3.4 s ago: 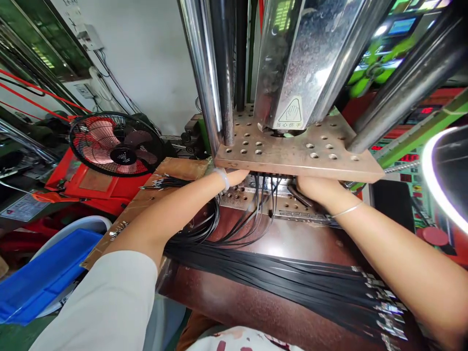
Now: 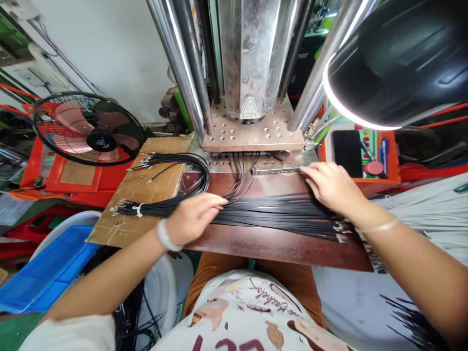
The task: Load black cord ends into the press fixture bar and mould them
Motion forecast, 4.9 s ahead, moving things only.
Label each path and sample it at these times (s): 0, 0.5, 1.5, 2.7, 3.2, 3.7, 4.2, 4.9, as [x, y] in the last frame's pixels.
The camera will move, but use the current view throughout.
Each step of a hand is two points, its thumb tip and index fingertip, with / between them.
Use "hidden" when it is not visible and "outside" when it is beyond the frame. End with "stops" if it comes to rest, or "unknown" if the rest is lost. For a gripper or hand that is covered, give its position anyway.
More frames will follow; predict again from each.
slotted metal fixture bar: [279, 171] [286, 177] hidden [275, 200] [278, 203] [278, 202] [278, 201] [282, 200]
bunch of flat black cords: hidden [282, 201] [268, 203] [273, 221] [274, 229] [276, 233] stops
left hand: [212, 206]/[220, 199] [250, 210]/[247, 201] [290, 186]/[303, 189] [270, 189]/[282, 192] [272, 194]/[279, 199] [278, 203]/[280, 204] [262, 192]/[272, 196] [270, 199]/[275, 202]
right hand: [307, 182]/[300, 174] [338, 178]/[349, 161] unknown

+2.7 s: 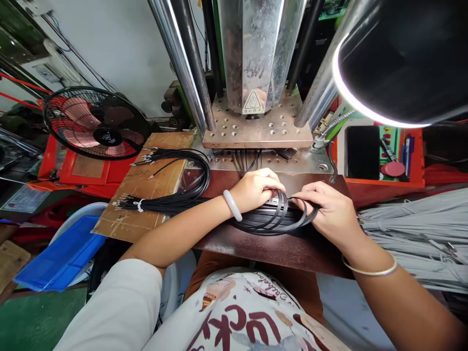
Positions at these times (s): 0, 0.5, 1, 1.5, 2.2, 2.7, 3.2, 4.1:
slotted metal fixture bar: [276, 201] [280, 203] [279, 203] [279, 202] [283, 201] stops
bunch of flat black cords: [272, 222] [273, 233] [274, 237] [273, 238] stops
left hand: [271, 189]/[284, 193] [273, 195]/[281, 199] [278, 204]/[281, 205] [263, 191]/[273, 197] [269, 199]/[275, 203] [260, 188]/[265, 186] [256, 192]/[264, 197] [261, 200]/[265, 200]
right hand: [295, 199]/[289, 201] [293, 201]/[287, 205] [293, 203]/[287, 209] [311, 195]/[304, 187] [308, 198]/[298, 196] [302, 203]/[289, 201] [340, 194]/[328, 188] [308, 199]/[304, 198]

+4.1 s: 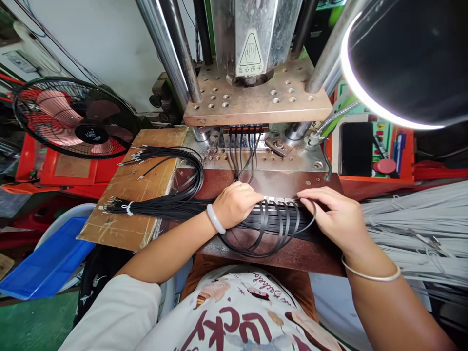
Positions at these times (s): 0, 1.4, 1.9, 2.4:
slotted metal fixture bar: [246, 128] [243, 150] [274, 163] [279, 164]
bunch of flat black cords: [242, 162] [251, 189] [263, 191] [264, 191]
left hand: [257, 202]/[261, 201] [257, 164]/[260, 152] [255, 147]/[258, 172] [279, 153]/[282, 176]
right hand: [304, 199]/[300, 198] [262, 159]/[251, 155] unknown

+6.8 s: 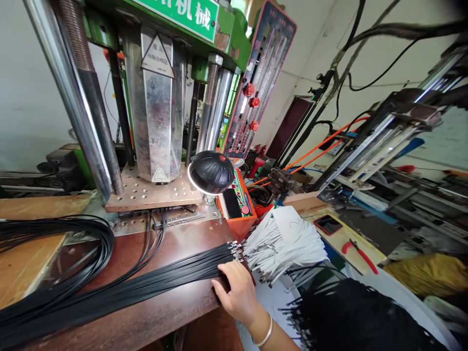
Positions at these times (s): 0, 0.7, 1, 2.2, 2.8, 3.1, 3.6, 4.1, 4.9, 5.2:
slotted metal fixture bar: [183, 220] [183, 220] [183, 222] [193, 229] [193, 228] [187, 238] [177, 257] [182, 257] hidden hidden
bunch of flat black cords: hidden hidden hidden [194, 246] [185, 250] [169, 262] [158, 240] [159, 237] [187, 279] [191, 286]
right hand: [217, 281]/[218, 271] [204, 278]/[199, 248] [200, 233]/[196, 225] [229, 225]/[231, 220] [205, 245]/[202, 241] [193, 238]/[179, 232] [187, 250]/[187, 244] [179, 236]/[179, 239] [203, 248]/[194, 253] [202, 251]/[195, 253]

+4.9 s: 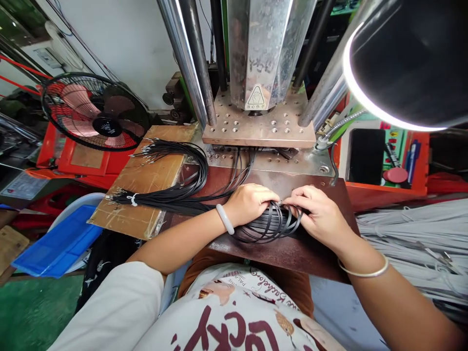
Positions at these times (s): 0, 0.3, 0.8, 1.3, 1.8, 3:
bunch of flat black cords: [269, 226] [273, 235] [267, 233] stops
left hand: [268, 199]/[277, 204] [284, 211]/[279, 213] [264, 197]/[266, 198] [261, 194]/[270, 197] [262, 199]/[269, 203] [259, 202]/[262, 206]
right hand: [296, 205]/[283, 206] [295, 208]/[283, 206] [305, 203]/[297, 200] [301, 209]/[289, 208] [319, 197]/[314, 188] [301, 207]/[297, 201]

